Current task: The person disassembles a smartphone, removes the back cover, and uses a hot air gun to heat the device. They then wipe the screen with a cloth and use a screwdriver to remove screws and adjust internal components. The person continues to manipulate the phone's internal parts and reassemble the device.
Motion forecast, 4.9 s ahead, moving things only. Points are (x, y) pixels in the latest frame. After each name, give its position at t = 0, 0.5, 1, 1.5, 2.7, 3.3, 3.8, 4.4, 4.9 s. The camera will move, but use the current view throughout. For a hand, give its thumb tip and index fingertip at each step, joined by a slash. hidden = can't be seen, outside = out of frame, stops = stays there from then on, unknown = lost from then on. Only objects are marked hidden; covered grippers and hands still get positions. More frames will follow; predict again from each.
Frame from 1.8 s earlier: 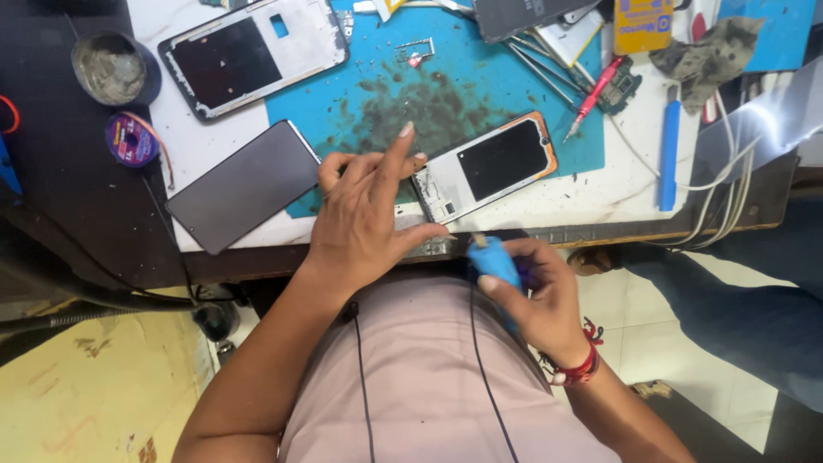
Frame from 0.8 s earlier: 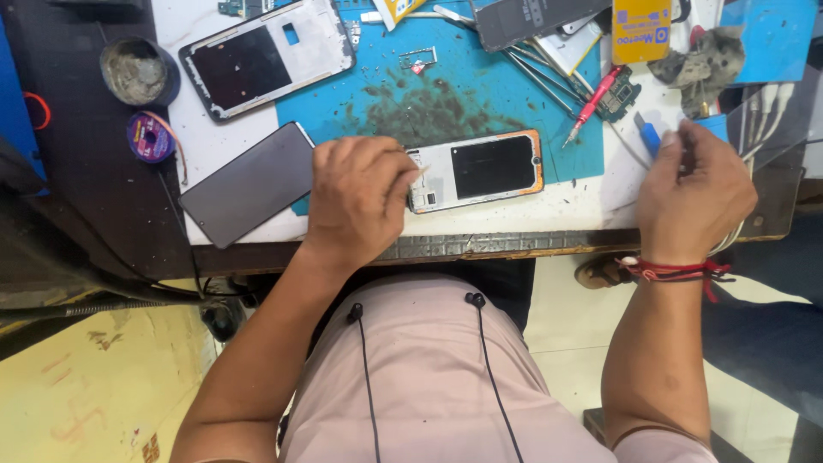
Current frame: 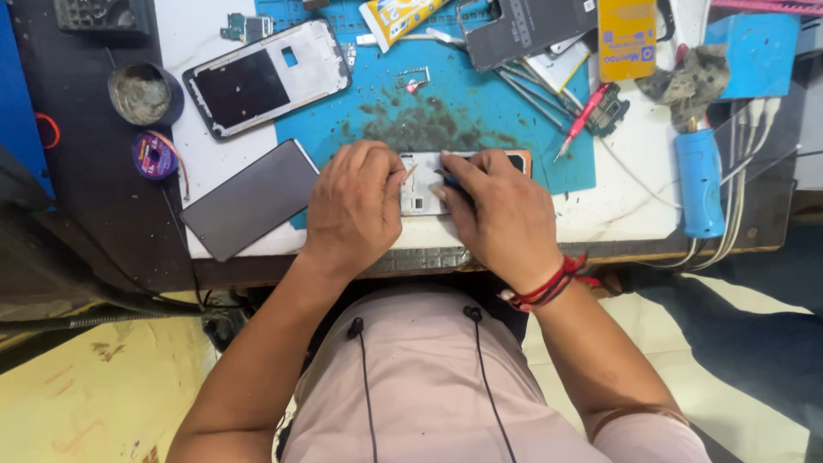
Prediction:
thin blue-handled scraper blade: (455, 186) (470, 185) (485, 183) (502, 181) hidden (500, 200) (497, 199) (494, 198) (501, 197)
left hand: (401, 172)/(395, 172) (418, 254)/(370, 256) (424, 229)/(392, 176) (421, 229)/(396, 177) (423, 231)/(396, 178) (421, 228)/(395, 177) stops
right hand: (442, 194)/(447, 162) (422, 180)/(417, 163) (419, 173)/(411, 160) (431, 187)/(405, 166) (415, 178)/(413, 165) (412, 172)/(408, 158) (409, 178)/(404, 162) (411, 176)/(411, 161) (411, 191)/(407, 180)

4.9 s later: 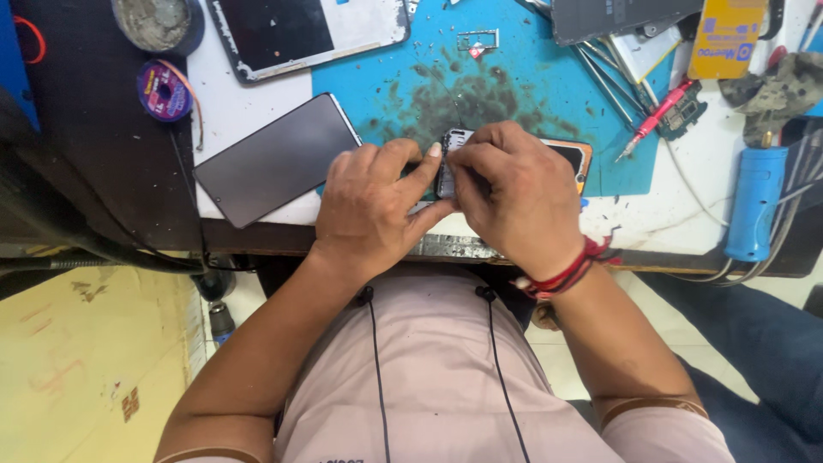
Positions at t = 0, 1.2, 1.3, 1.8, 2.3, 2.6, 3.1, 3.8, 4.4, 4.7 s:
right hand: (455, 170)/(453, 157) (451, 201)/(450, 187) (451, 193)/(452, 180) (464, 151)/(461, 140) (461, 148)/(458, 133) (464, 156)/(459, 141) (456, 203)/(449, 177) (468, 190)/(453, 170) (468, 171)/(466, 155) (461, 162)/(460, 146)

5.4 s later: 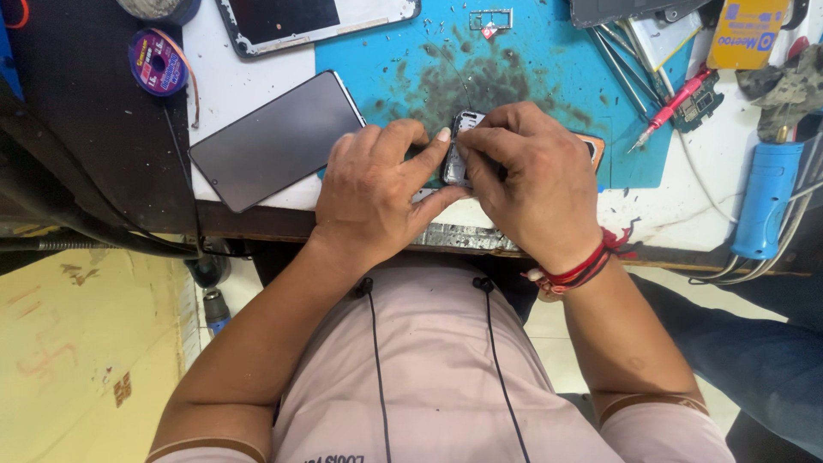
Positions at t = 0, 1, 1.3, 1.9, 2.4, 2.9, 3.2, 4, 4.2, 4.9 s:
right hand: (467, 154)/(465, 137) (470, 128)/(471, 115) (474, 129)/(475, 116) (473, 148)/(467, 137) (462, 174)/(462, 159) (461, 175)/(461, 156) (461, 175)/(461, 160) (470, 173)/(466, 164) (470, 178)/(461, 166) (461, 200)/(454, 176)

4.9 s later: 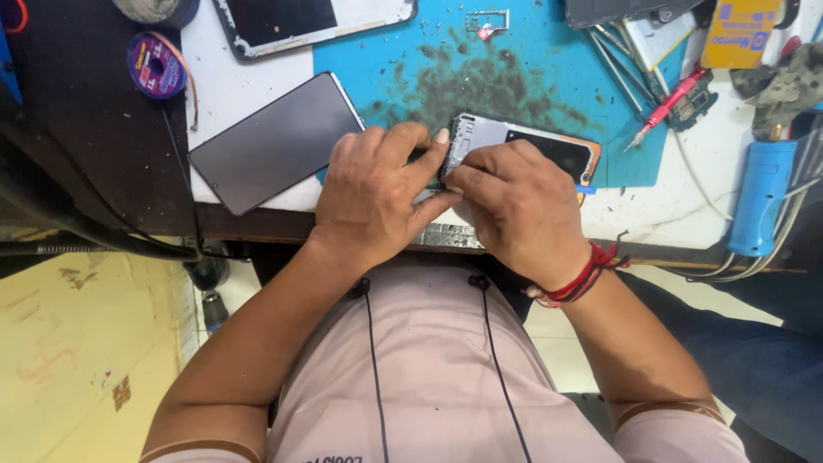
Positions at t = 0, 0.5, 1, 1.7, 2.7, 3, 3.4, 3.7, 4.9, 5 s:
silver phone frame with orange end: (519, 157) (518, 159) (520, 156) (521, 158) (531, 145) (478, 169) (472, 205) (472, 206) (480, 208) (480, 208)
thin blue-handled scraper blade: (583, 189) (582, 127) (542, 198) (665, 165) (588, 185) (548, 221) (536, 192) hidden hidden hidden
left hand: (454, 201)/(444, 144) (454, 194)/(442, 136) (450, 189)/(440, 180) (412, 231)/(403, 251) (412, 200)/(458, 209) (427, 144)/(504, 126) (425, 153)/(505, 187) (430, 163)/(504, 190) (439, 166)/(503, 183) (436, 170)/(495, 185)
right hand: (458, 201)/(451, 177) (481, 191)/(467, 182) (530, 197)/(546, 174) (734, 117)/(736, 82) (507, 192)/(569, 145) (487, 242)/(540, 180) (517, 183)/(517, 158) (491, 145)/(482, 125) (486, 141)/(478, 126) (485, 146)/(474, 128)

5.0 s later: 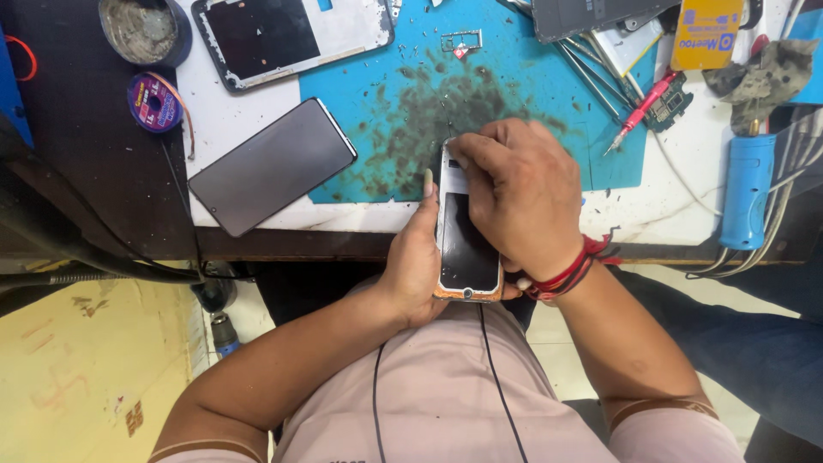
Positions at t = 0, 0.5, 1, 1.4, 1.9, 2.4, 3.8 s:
silver phone frame with orange end: (471, 220) (472, 222) (475, 223) (472, 221) (472, 218) (474, 214) (462, 187)
thin blue-handled scraper blade: hidden hidden hidden (588, 201) (593, 194) (593, 192) (487, 18)
left hand: (426, 186)/(485, 196) (430, 186)/(489, 194) (425, 185)/(501, 208) (427, 189)/(485, 192) (430, 184)/(483, 191) (433, 173)/(501, 188) (408, 158)/(491, 162)
right hand: (469, 160)/(457, 144) (471, 155)/(466, 141) (472, 161)/(456, 149) (475, 155)/(465, 141) (478, 176)/(456, 159) (471, 167)/(456, 149) (451, 32)/(453, 26)

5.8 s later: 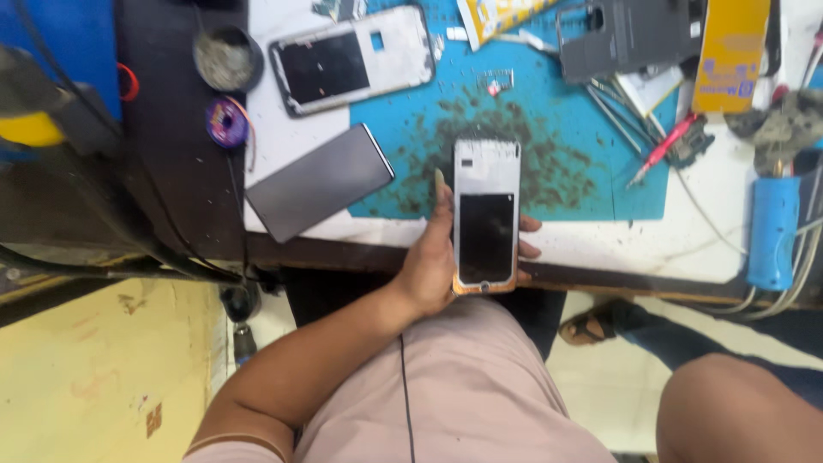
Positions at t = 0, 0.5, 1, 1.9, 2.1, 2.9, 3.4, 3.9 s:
silver phone frame with orange end: (486, 216) (489, 215) (494, 213) (512, 158) (511, 159) (512, 158) (510, 156) (496, 175)
thin blue-handled scraper blade: hidden hidden hidden hidden hidden (635, 240) (572, 294) (622, 205)
left hand: (435, 183)/(524, 209) (438, 185)/(522, 202) (497, 210)/(519, 210) (490, 187)/(474, 170) (491, 190)/(476, 170) (491, 188)/(476, 170) (485, 184)/(472, 167) (459, 193)/(462, 157)

